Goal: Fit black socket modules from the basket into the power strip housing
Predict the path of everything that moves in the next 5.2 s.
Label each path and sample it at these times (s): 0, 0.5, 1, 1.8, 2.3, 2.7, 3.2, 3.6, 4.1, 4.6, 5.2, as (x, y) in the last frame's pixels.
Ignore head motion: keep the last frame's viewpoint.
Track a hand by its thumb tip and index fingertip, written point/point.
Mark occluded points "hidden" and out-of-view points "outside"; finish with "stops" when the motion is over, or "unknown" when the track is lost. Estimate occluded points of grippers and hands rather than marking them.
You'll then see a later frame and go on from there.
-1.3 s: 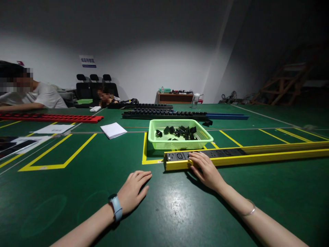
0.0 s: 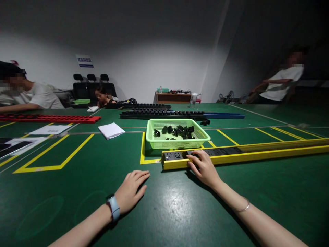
right hand: (190, 163)/(188, 157) (187, 171)/(181, 158) (187, 170)/(181, 158) (188, 167)/(183, 156) (183, 172)/(177, 160) (181, 174)/(174, 161) (180, 175)/(172, 161) (180, 173)/(174, 160) (182, 170)/(175, 160) stops

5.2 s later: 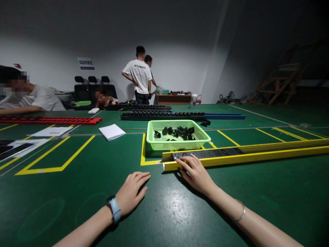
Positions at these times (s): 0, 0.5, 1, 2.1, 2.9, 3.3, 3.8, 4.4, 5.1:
black socket module: hidden hidden hidden hidden (161, 143) (160, 156) (160, 158) (161, 158) (163, 159)
right hand: (183, 170)/(177, 161) (187, 168)/(179, 159) (181, 150)/(175, 147) (160, 136)/(161, 133) (162, 141)/(159, 136) (157, 164)/(156, 150) (156, 166)/(155, 152) (160, 167)/(154, 153) (158, 167)/(158, 162)

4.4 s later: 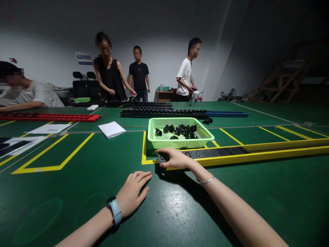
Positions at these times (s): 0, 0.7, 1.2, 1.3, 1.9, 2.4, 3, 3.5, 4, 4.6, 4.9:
black socket module: (163, 157) (165, 159) (166, 158) (166, 158) (167, 158) (166, 158) (166, 158) hidden hidden (168, 156) (172, 157)
right hand: (161, 166)/(156, 152) (160, 167)/(160, 161) (159, 162)/(163, 162) (159, 161)/(163, 162) (159, 160)/(165, 164) (159, 159)/(164, 164) (160, 158)/(165, 164) (160, 159)/(165, 164) (160, 159)/(165, 164) (161, 156)/(164, 161) (187, 146)/(187, 148)

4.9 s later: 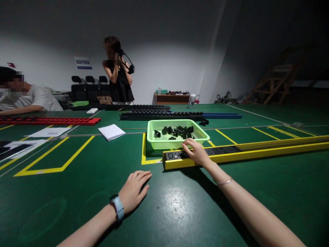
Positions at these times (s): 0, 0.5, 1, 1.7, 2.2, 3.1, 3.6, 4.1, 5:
yellow power strip housing: (245, 152) (249, 151) (251, 152) (250, 152) (251, 152) (234, 153) (214, 157) (211, 156) (208, 154)
left hand: (147, 185)/(153, 175) (148, 184)/(154, 176) (148, 184)/(153, 176) (148, 185)/(153, 176) (148, 185)/(154, 175) (145, 181)/(149, 171) (146, 179)/(148, 165) (144, 178)/(145, 161) (143, 178)/(145, 161)
right hand: (184, 145)/(184, 148) (242, 153)/(239, 151) (234, 157)/(241, 151) (233, 156)/(240, 152) (234, 156)/(240, 153) (210, 159)/(217, 155) (183, 163)/(192, 155) (186, 164)/(191, 150) (188, 163)/(182, 156)

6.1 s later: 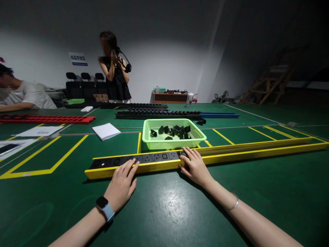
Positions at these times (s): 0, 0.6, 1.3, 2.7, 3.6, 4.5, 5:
right hand: (181, 165)/(180, 158) (182, 161)/(180, 158) (185, 159)/(182, 158) (178, 166)/(173, 161) stops

